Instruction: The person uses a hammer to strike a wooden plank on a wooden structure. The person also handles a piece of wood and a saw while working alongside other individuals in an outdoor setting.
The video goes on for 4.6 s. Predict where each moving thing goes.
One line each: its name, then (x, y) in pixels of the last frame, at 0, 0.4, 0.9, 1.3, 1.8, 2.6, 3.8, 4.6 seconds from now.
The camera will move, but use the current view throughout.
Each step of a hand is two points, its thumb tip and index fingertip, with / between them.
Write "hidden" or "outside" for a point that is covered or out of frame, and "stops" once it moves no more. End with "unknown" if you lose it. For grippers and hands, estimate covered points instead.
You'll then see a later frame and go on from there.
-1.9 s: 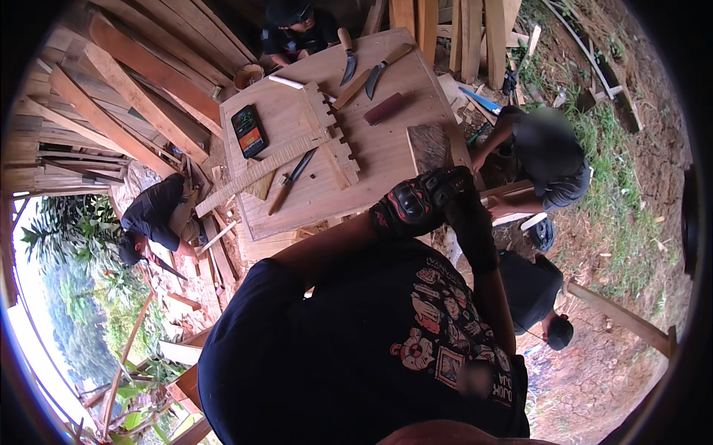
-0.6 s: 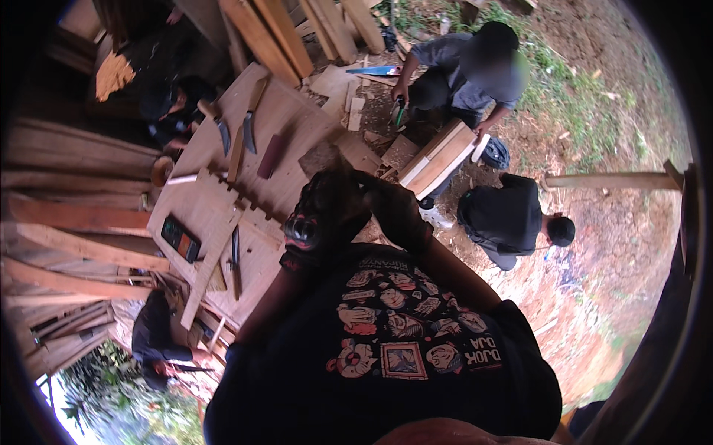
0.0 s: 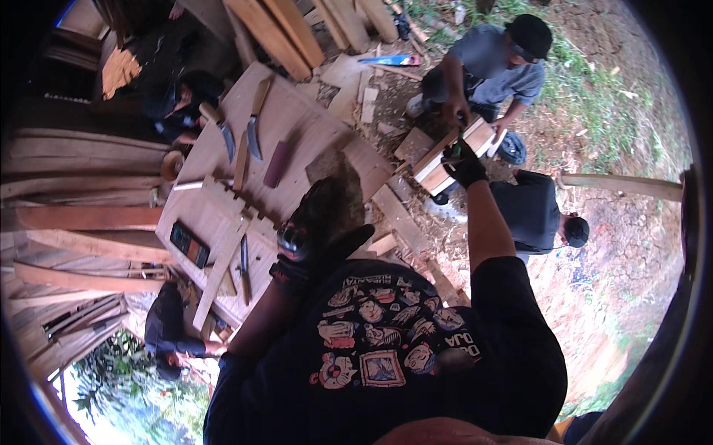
short weathered wood piece: (340, 187) (333, 189) (322, 180) (323, 175) (416, 228) (475, 335) (486, 361) (477, 337)
green-handled claw hammer: (458, 145) (451, 157) (466, 185) (478, 293) (493, 349) (457, 387) (496, 406) (504, 385)
left hand: (363, 232)/(333, 183) (360, 220)/(325, 174) (336, 186)/(317, 157) (277, 124)/(311, 119) (436, 175)/(450, 189) (504, 327)/(495, 331) (514, 371)/(502, 360) (510, 348)/(515, 341)
right hand: (461, 142)/(454, 144) (450, 200)/(445, 186) (519, 248)/(479, 191) (504, 282)/(483, 276) (492, 330)/(484, 317) (444, 370)/(438, 369) (477, 388)/(472, 384) (480, 367)/(471, 367)

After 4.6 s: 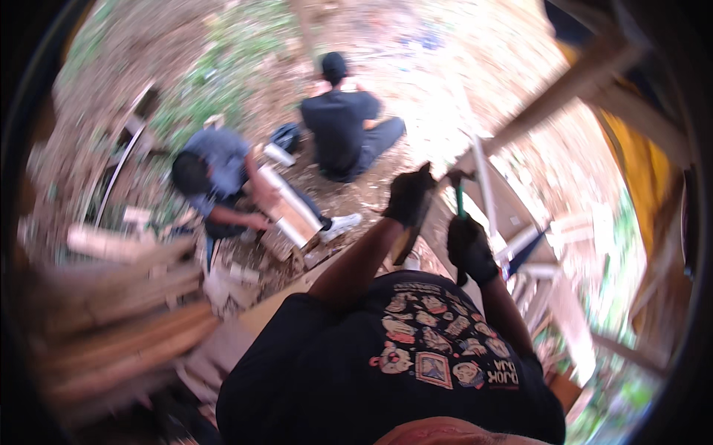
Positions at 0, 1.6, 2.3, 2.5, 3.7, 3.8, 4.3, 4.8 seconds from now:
short weathered wood piece: (412, 228) (364, 204) hidden hidden (407, 238) (415, 239) (461, 254) (452, 244)
green-handled claw hammer: (459, 202) hidden hidden hidden (418, 221) (429, 232) (479, 247) (478, 245)
black smartphone: hidden outside outside (270, 443) hidden hidden hidden hidden
left hand: (431, 181)/(427, 172) (287, 432)/(285, 442) outside (265, 437)/(271, 442) (345, 254)/(320, 223) (388, 251)/(365, 214) (465, 257)/(460, 220) (456, 238)/(449, 218)
right hand: (450, 223)/(449, 233) (378, 207)/(378, 187) (390, 215)/(391, 197) (393, 216)/(394, 198) (405, 250)/(424, 240) (414, 259)/(433, 250) (463, 264)/(474, 265) (472, 248)/(469, 241)

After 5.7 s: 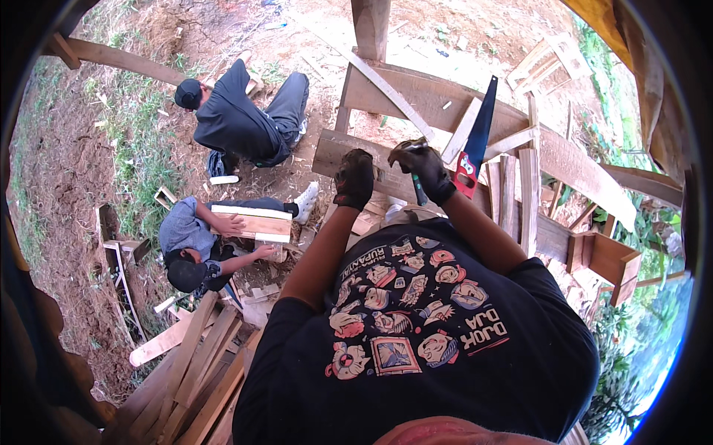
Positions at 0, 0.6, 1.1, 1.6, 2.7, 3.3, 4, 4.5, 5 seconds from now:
short weathered wood piece: (382, 180) (370, 168) (367, 169) (361, 171) (358, 172) (358, 171) (348, 190) (348, 199) (358, 198)
green-handled claw hammer: (413, 167) (392, 141) (382, 156) (376, 146) (369, 154) (380, 139) (457, 167) (445, 188) (448, 215)
left hand: (368, 163)/(368, 160) (356, 144)/(354, 144) (355, 144)/(351, 145) (342, 147)/(341, 147) (340, 147)/(338, 150) (338, 147)/(335, 149) (319, 181)/(331, 190) (340, 210)/(341, 211) (345, 224)/(350, 212)
right hand: (401, 155)/(392, 157) (379, 151)/(371, 146) (377, 156)/(369, 152) (370, 151)/(358, 144) (366, 160)/(349, 149) (363, 142)/(353, 134) (447, 149)/(447, 157) (439, 210)/(442, 216) (434, 246)/(435, 245)

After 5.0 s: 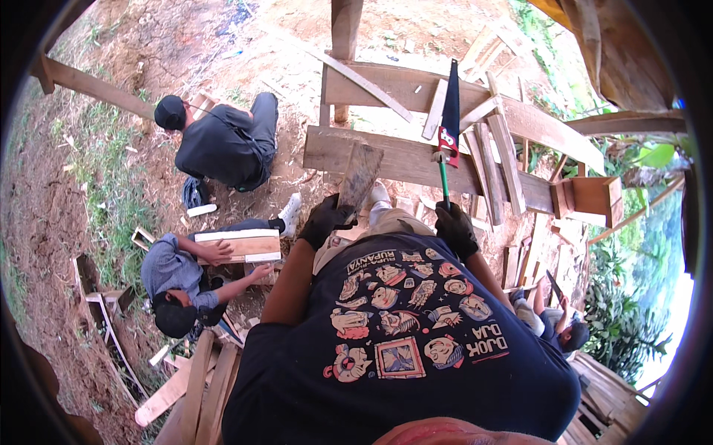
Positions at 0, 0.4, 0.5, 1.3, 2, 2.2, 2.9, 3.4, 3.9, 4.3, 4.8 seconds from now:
short weathered wood piece: (358, 181) (362, 197) (360, 203) (372, 181) (380, 172) (376, 168) (373, 160) (347, 165) (345, 179) (351, 187) (348, 216)
green-handled claw hammer: (443, 181) (443, 182) (446, 173) (466, 171) (458, 157) (453, 153) (432, 147) (429, 129) (406, 174) (405, 200) (396, 214)
left hand: (350, 207)/(351, 198) (346, 227)/(353, 214) (342, 223)/(357, 207) (369, 221)/(350, 207) (393, 215)/(370, 201) (379, 210)/(355, 202) (369, 199)/(355, 195) (338, 184)/(346, 189) (339, 190)/(348, 200) (345, 200)/(346, 203) (350, 257)/(339, 214)
right hand: (438, 213)/(438, 213) (430, 222)/(436, 217) (427, 210)/(432, 200) (488, 147)/(466, 153) (472, 136)/(465, 148) (446, 138)/(438, 138) (421, 124)/(419, 118) (411, 140)/(396, 124) (384, 184)/(376, 165) (385, 202)/(381, 180) (372, 223)/(365, 206)

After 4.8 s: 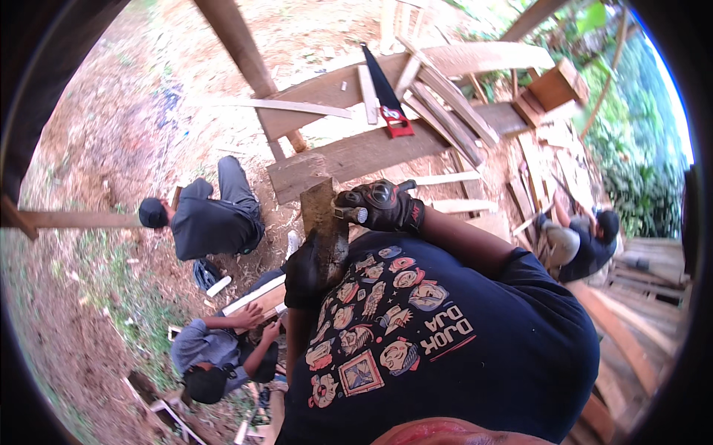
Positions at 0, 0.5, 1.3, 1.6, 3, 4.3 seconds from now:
short weathered wood piece: (324, 226) (237, 247) (261, 252) (320, 210) (439, 116) (511, 82)
green-handled claw hammer: (365, 202) (460, 193) (474, 260) (489, 263) (562, 194) (570, 110)
left hand: (345, 260)/(316, 228) (222, 235)/(206, 218) (247, 252)/(256, 246) (312, 208)/(302, 208) (438, 130)/(417, 134) (497, 81)/(480, 87)
right hand: (349, 221)/(334, 209) (444, 180)/(440, 178) (476, 245)/(479, 247) (490, 250)/(490, 252) (561, 201)/(562, 207) (573, 119)/(572, 127)

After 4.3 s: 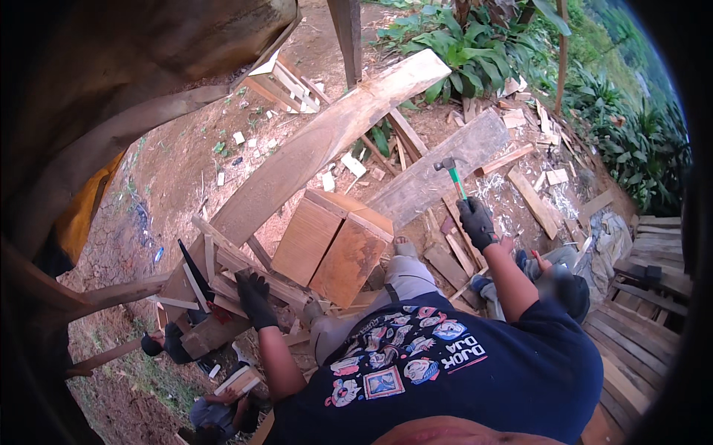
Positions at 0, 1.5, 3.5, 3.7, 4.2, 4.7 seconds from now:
green-handled claw hammer: (456, 180) (469, 198) (458, 172) (479, 155) (477, 153) (489, 166)
reddish-brown wooden box: (332, 247) (378, 190) (401, 192) stops
left hand: (245, 278)/(247, 274) (341, 191)/(346, 178) (387, 236)/(338, 215) stops
right hand: (458, 203)/(461, 211) (464, 212)/(462, 221) (469, 192)/(472, 190) (479, 184)/(482, 182) (475, 181)/(479, 183) (483, 189)/(488, 193)

